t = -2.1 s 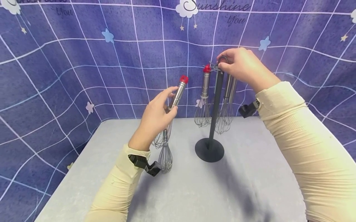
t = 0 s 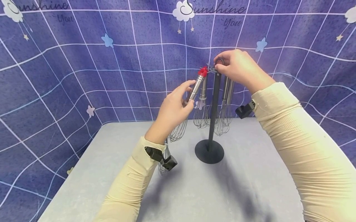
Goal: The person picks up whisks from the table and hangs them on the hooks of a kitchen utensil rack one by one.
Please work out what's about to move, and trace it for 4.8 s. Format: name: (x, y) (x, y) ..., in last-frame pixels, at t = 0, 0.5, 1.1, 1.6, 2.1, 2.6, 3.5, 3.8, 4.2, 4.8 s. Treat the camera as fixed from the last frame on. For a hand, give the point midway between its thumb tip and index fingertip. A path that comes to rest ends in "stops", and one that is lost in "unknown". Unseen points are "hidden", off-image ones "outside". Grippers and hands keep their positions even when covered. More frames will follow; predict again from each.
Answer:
steel whisk with red cap: (188, 105) (190, 106) (196, 107) (200, 108) (203, 107) (204, 106) (202, 103) stops
left hand: (190, 92) (192, 93) (196, 94) (198, 94) (200, 95) (200, 95) (189, 95) (178, 99) (158, 110) (149, 116)

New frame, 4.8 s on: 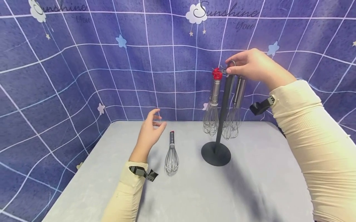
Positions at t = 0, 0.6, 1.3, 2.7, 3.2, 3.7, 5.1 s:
steel whisk with red cap: (172, 153) (172, 153) (172, 153) (172, 153) (171, 154) (168, 152) (176, 128)
left hand: (159, 115) (160, 126) (164, 134) (169, 143) (168, 144) (167, 140) (175, 111)

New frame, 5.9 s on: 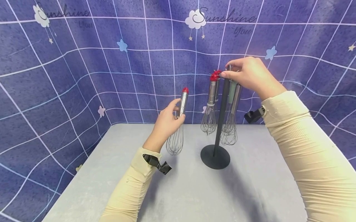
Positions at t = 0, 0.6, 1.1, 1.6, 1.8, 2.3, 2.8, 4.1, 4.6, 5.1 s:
steel whisk with red cap: (179, 122) (186, 118) (190, 115) (194, 113) (197, 111) (201, 110) (203, 109) (212, 109) stops
left hand: (179, 107) (186, 104) (191, 102) (195, 99) (197, 98) (201, 96) (204, 96) (210, 101) (210, 103) (210, 103)

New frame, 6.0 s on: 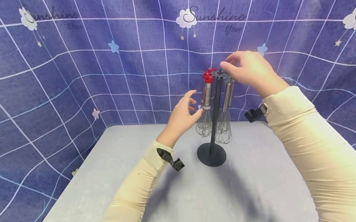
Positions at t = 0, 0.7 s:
left hand: (195, 100) (157, 109)
right hand: (220, 61) (249, 79)

